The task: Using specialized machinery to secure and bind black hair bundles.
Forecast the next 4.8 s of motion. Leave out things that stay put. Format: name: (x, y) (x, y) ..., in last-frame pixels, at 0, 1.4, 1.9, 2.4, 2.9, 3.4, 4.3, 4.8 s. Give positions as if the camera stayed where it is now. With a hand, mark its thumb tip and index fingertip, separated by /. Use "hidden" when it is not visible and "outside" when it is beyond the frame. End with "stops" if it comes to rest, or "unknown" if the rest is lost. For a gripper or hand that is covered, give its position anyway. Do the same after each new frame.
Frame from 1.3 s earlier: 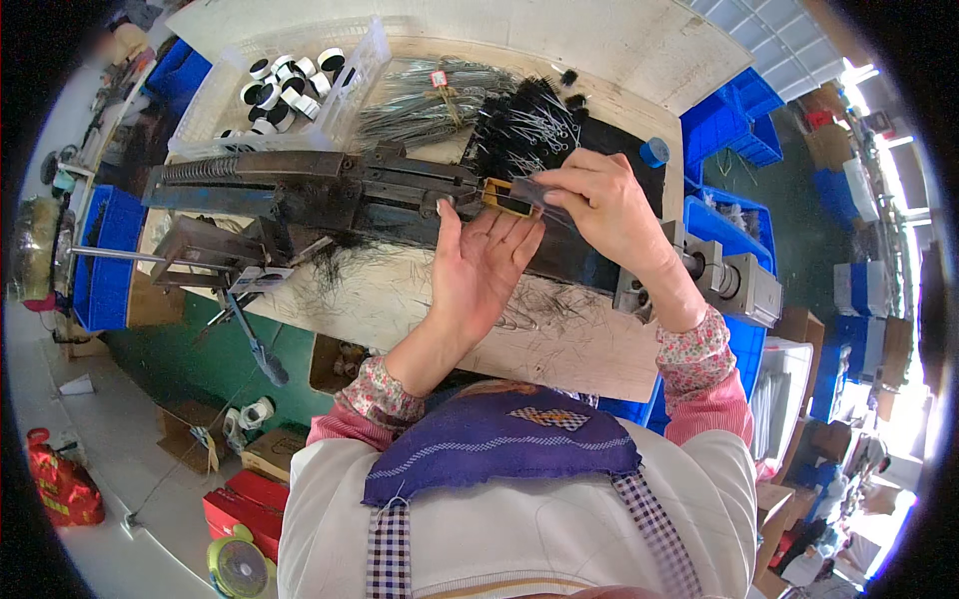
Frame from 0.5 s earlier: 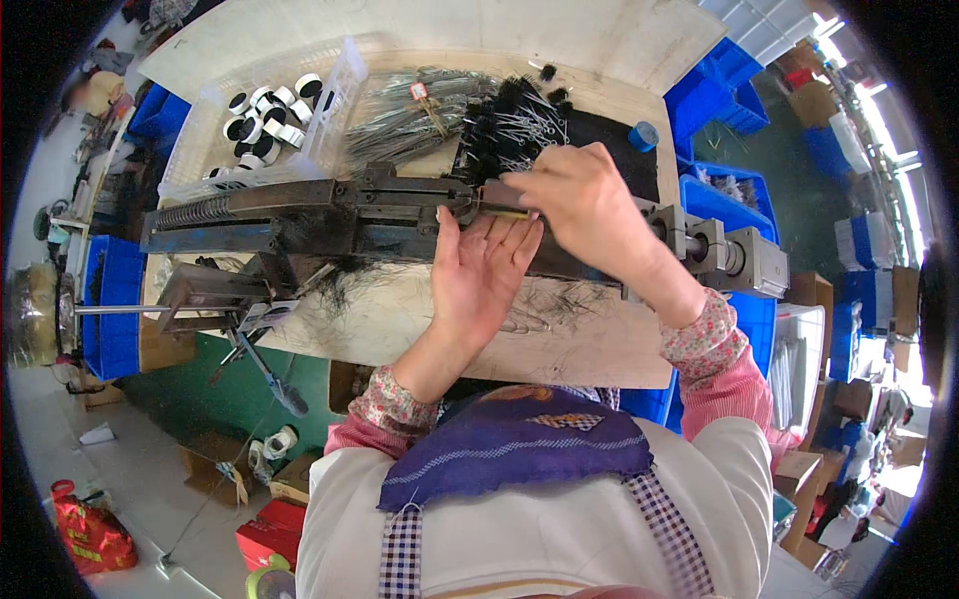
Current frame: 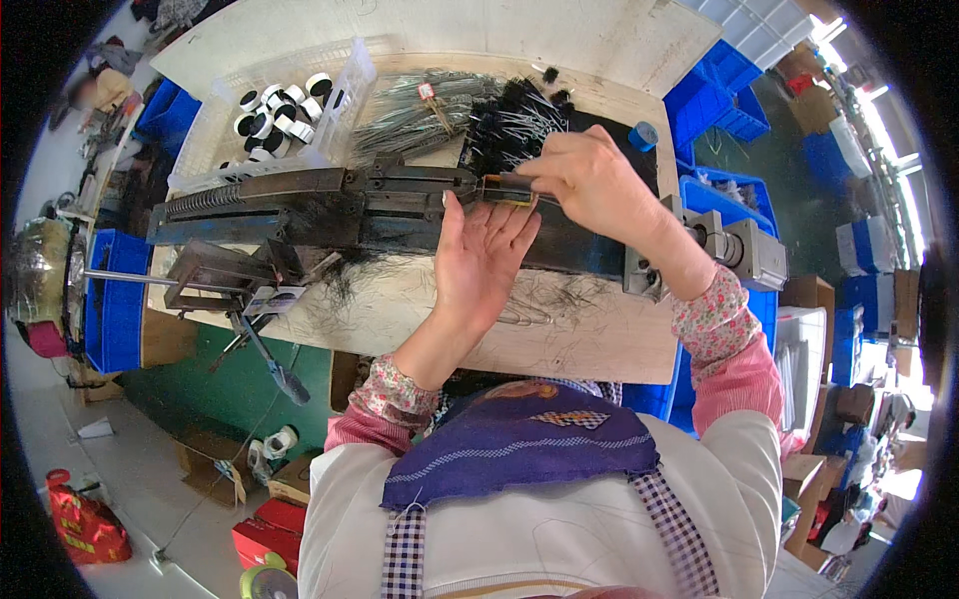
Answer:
small yellow bristle tray: (508, 192) (535, 239) stops
flat metal blade: (515, 181) hidden hidden (580, 335) (579, 315) (566, 291) (539, 243) (599, 198)
silver clamp lever: hidden (486, 264) (486, 264) (486, 264) (486, 264) (486, 264) (378, 237) (470, 256)
blue-handled cutter lever: (291, 383) (291, 383) (242, 391) (287, 369) (293, 379) stops
wire stem with black bristles: (509, 189) (509, 189) (509, 189) (509, 189) (509, 189) (509, 189) (509, 189) (565, 227)
left hand: (446, 193)/(512, 187) (310, 376)/(309, 342) (245, 382)/(205, 380) (302, 348)/(258, 345) (531, 329)/(542, 286) (430, 287)/(447, 285) (324, 255)/(337, 250) (561, 235)/(553, 238)
right hand: (542, 186)/(528, 176) (819, 415)/(814, 417) (798, 469)/(786, 463) (571, 343)/(564, 317) (588, 320)/(590, 301) (829, 450)/(835, 441) (570, 237)/(568, 229) (591, 216)/(595, 199)

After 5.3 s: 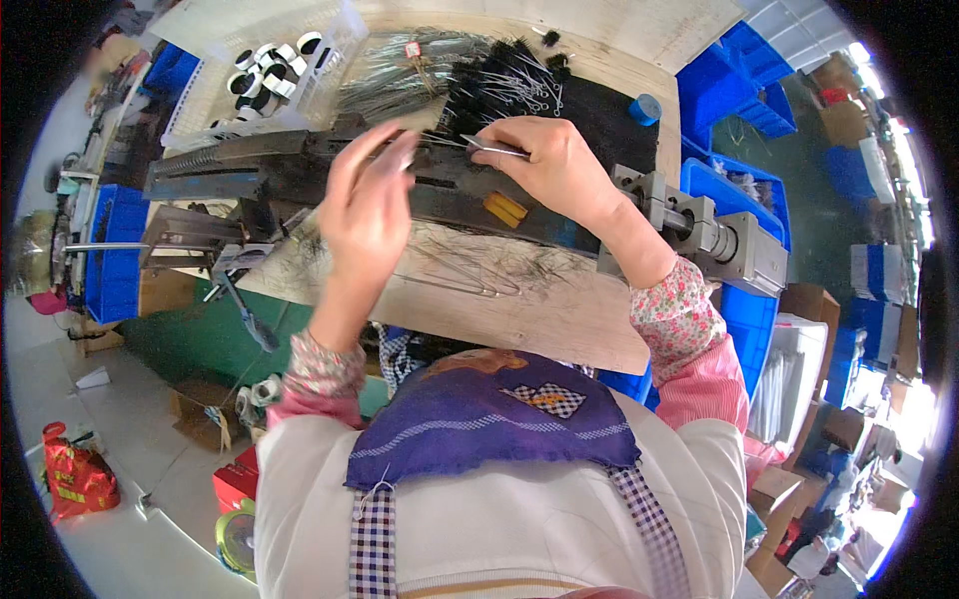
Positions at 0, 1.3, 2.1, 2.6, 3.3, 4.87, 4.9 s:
small yellow bristle tray: (505, 208) (533, 219) (499, 135) (506, 161) (471, 158) (474, 175) (483, 170)
flat metal blade: (494, 147) hidden (481, 116) (497, 118) (486, 151) hidden hidden
U-shaped metal wire: (447, 139) (507, 165) stops
tuft of black bristles: hidden (300, 229) (477, 151) (475, 152) (456, 152) (471, 163) (471, 163)
left hand: (398, 157)/(412, 139) (290, 235)/(307, 234) (477, 159)/(492, 177) (468, 153)/(520, 166) (397, 165)/(474, 152) (437, 158)/(471, 161) (450, 161)/(474, 163)
right hand: (483, 156)/(484, 142) (546, 211)/(559, 204) (533, 134)/(510, 117) (501, 145)/(493, 142) (517, 156)/(509, 144) (526, 239)/(522, 212) (533, 261)/(527, 228)

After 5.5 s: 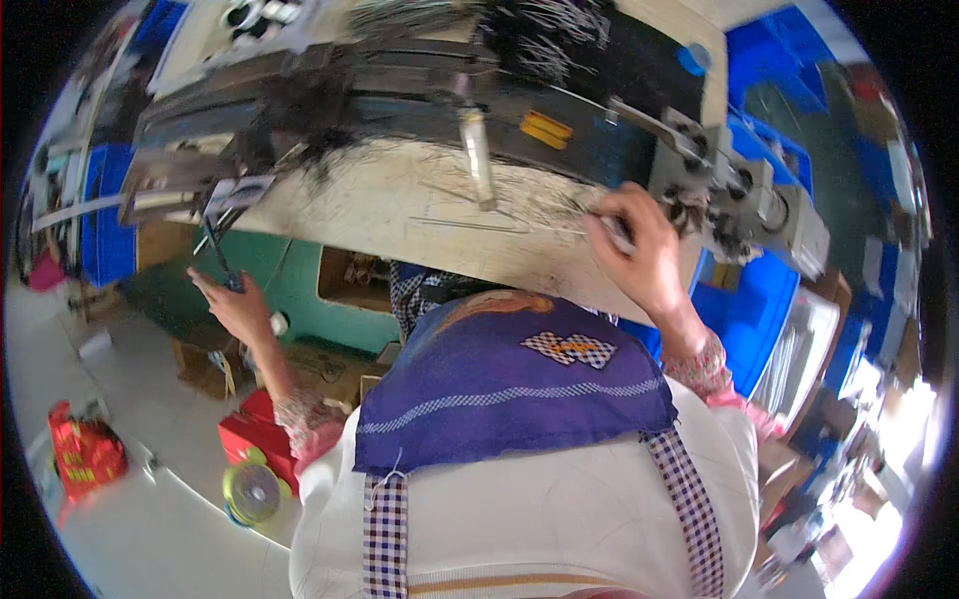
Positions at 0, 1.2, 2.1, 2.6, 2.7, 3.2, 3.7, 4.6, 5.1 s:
small yellow bristle tray: (545, 129) (545, 129) (545, 129) (545, 129) (545, 129) (545, 129) (569, 186) (539, 81) (544, 99)
flat metal blade: (616, 231) (579, 101) (550, 88) (521, 64) (519, 64) (495, 99) (521, 84) (565, 61) (563, 69)
silver clamp lever: (478, 157) (465, 105) (337, 136) (366, 118) (355, 119) (445, 152) stops
blue-handled cutter lever: (234, 282) (261, 278) stops
U-shaped metal wire: (587, 214) hidden (530, 85) (501, 46) (495, 42) (508, 60) (521, 81) stops
tuft of black bristles: hidden hidden hidden hidden hidden hidden (309, 158) (522, 72) (519, 79)
left hand: (238, 266)/(187, 266) (469, 125)/(493, 157) (493, 87)/(496, 79) (346, 72)/(380, 91) (338, 75)/(393, 82) (455, 176)/(455, 179) (308, 163)/(330, 161) (524, 86)/(544, 110) (518, 87)/(538, 110)
right hand: (590, 222)/(601, 208) (605, 110)/(606, 103) (545, 96)/(545, 77) (500, 74)/(499, 63) (501, 75)/(497, 64) (513, 92)/(510, 79) (576, 174)/(596, 171) (552, 76)/(540, 60) (549, 86)/(544, 80)

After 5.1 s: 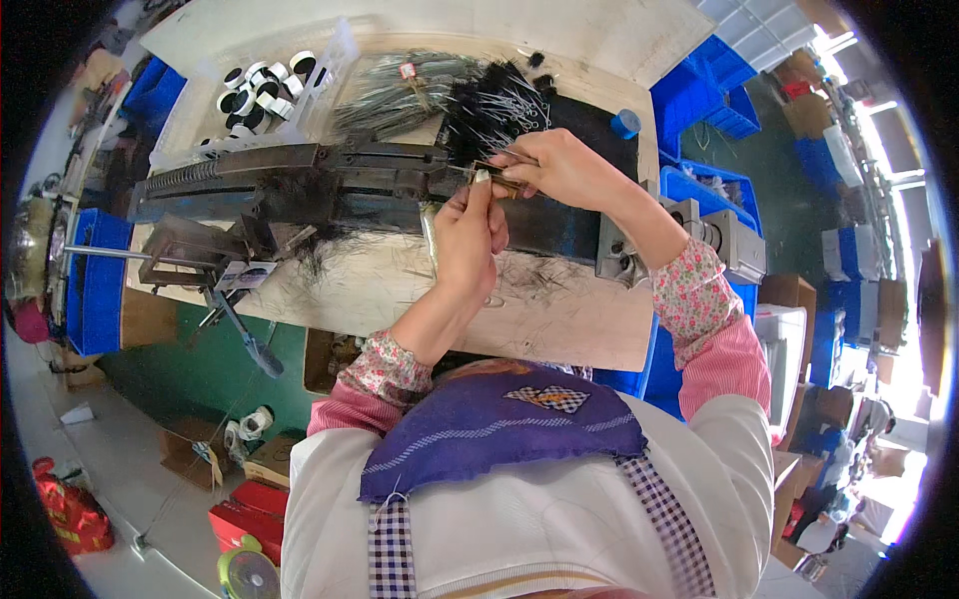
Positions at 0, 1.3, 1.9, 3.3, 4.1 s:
small yellow bristle tray: (502, 183) (481, 171) (477, 168) (504, 209) (504, 209)
flat metal blade: (515, 154) (491, 164) (486, 144) (557, 287) (575, 191)
silver clamp lever: (430, 235) (430, 235) (430, 235) (430, 235) (458, 243)
blue-handled cutter lever: (262, 356) (262, 356) (262, 356) (205, 376) (259, 357)
U-shaped metal wire: hidden hidden hidden (518, 295) (564, 186)
left hand: (481, 175)/(499, 193) (419, 169)/(485, 163) (407, 166)/(477, 160) (213, 366)/(173, 362) (447, 264)/(456, 271)
right hand: (505, 171)/(500, 166) (519, 167)/(508, 156) (515, 148)/(506, 136) (537, 290)/(541, 275) (569, 189)/(567, 179)

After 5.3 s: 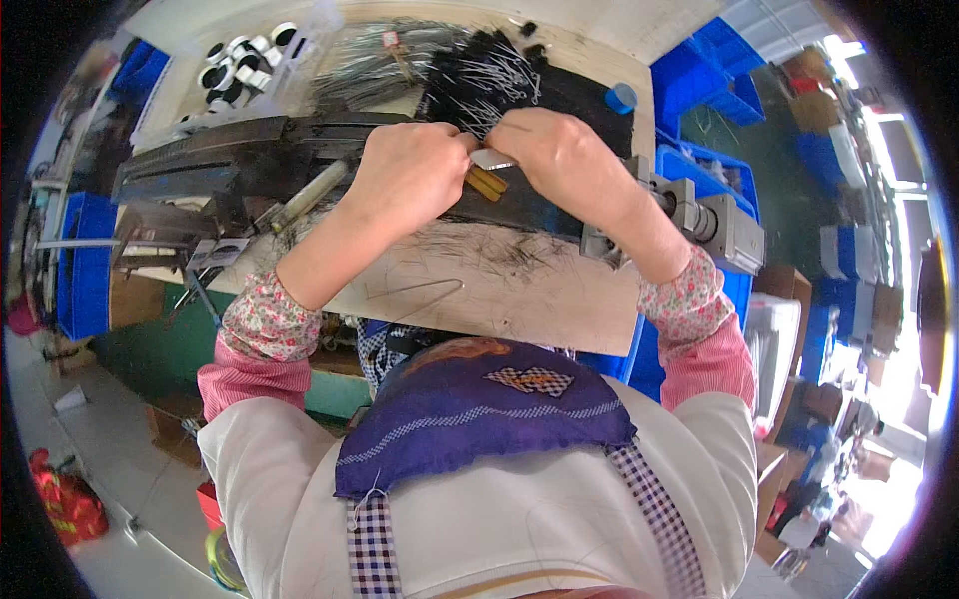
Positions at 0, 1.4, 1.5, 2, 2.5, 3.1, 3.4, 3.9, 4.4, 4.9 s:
small yellow bristle tray: (485, 183) (496, 178) (505, 214) (599, 247) (482, 149) (475, 136) (456, 138) stops
flat metal blade: (493, 159) hidden hidden hidden (501, 116) (477, 126) (464, 132) (464, 130) (463, 129) (467, 119)
tuft of black bristles: hidden (270, 216) (268, 228) (483, 141) (461, 133) (454, 134) stops
left hand: (459, 156)/(449, 161) (267, 221)/(284, 222) (272, 232)/(290, 231) (483, 146)/(493, 168) (460, 145)/(477, 169) (419, 134)/(516, 136) (395, 135)/(479, 128) (393, 129)/(476, 133) (388, 133)/(469, 133) (372, 144)/(452, 137)
right hand: (511, 156)/(504, 147) (494, 167)/(512, 158) (503, 203)/(522, 193) (603, 230)/(608, 225) (488, 138)/(479, 131) (502, 172)/(480, 142) (493, 136)/(484, 128) (490, 147)/(470, 137) (490, 132)/(476, 122) (497, 134)/(489, 103)

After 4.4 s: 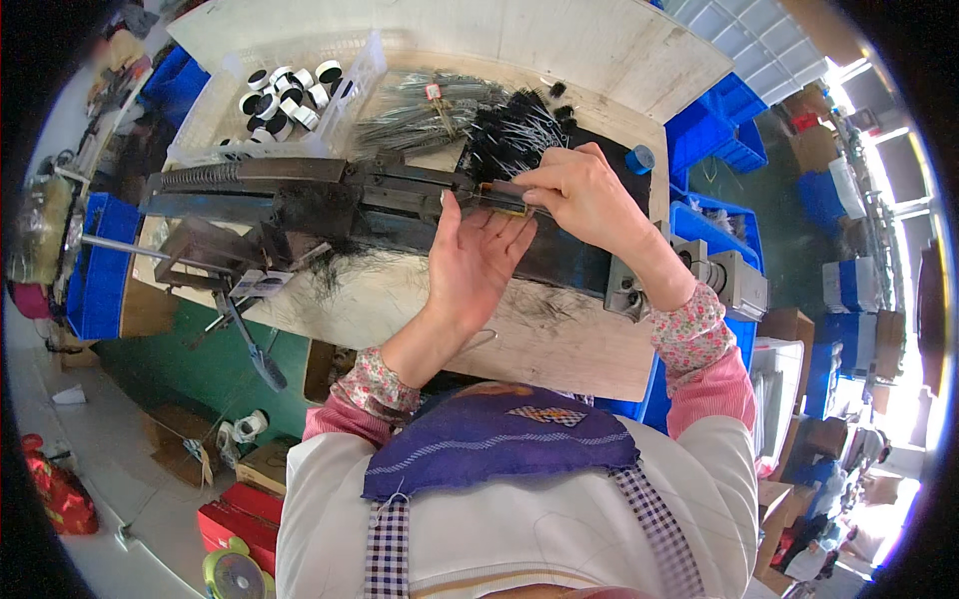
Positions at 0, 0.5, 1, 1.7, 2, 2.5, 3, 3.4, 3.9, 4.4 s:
small yellow bristle tray: (503, 201) (499, 199) (506, 216) (542, 248) stops
flat metal blade: (508, 190) (516, 184) (520, 263) (521, 339) (604, 294) (584, 268) (562, 240) (584, 211) (523, 196) (494, 204)
silver clamp lever: (467, 264) (467, 264) (467, 264) (467, 264) (467, 264) (480, 270) (377, 238) (366, 244) stops
blue-handled cutter lever: (267, 370) (267, 370) (267, 370) (210, 380) (274, 367) stops
U-shaped metal wire: (501, 196) (501, 196) (501, 196) (501, 196) (501, 196) (501, 196) (501, 196) (556, 233) hidden hidden
U-shaped metal wire: (479, 338) (479, 338) (479, 338) (477, 353) (559, 312) (573, 226) (537, 213) (506, 203) (471, 193) (467, 198)
left hand: (442, 189)/(512, 194) (428, 197)/(499, 198) (470, 198)/(501, 208) (215, 370)/(174, 367) (307, 329)/(266, 307) (482, 286)/(491, 294) (324, 268)/(332, 243) (555, 239)/(554, 247) (458, 249)/(466, 234) (391, 220)/(432, 233)
right hand: (532, 195)/(520, 184) (542, 200)/(535, 170) (553, 282)/(551, 261) (506, 347)/(515, 335) (573, 299)/(573, 297) (593, 220)/(591, 212) (575, 243)/(577, 235) (573, 220)/(576, 198) (501, 209)/(503, 193) (493, 210)/(498, 197)

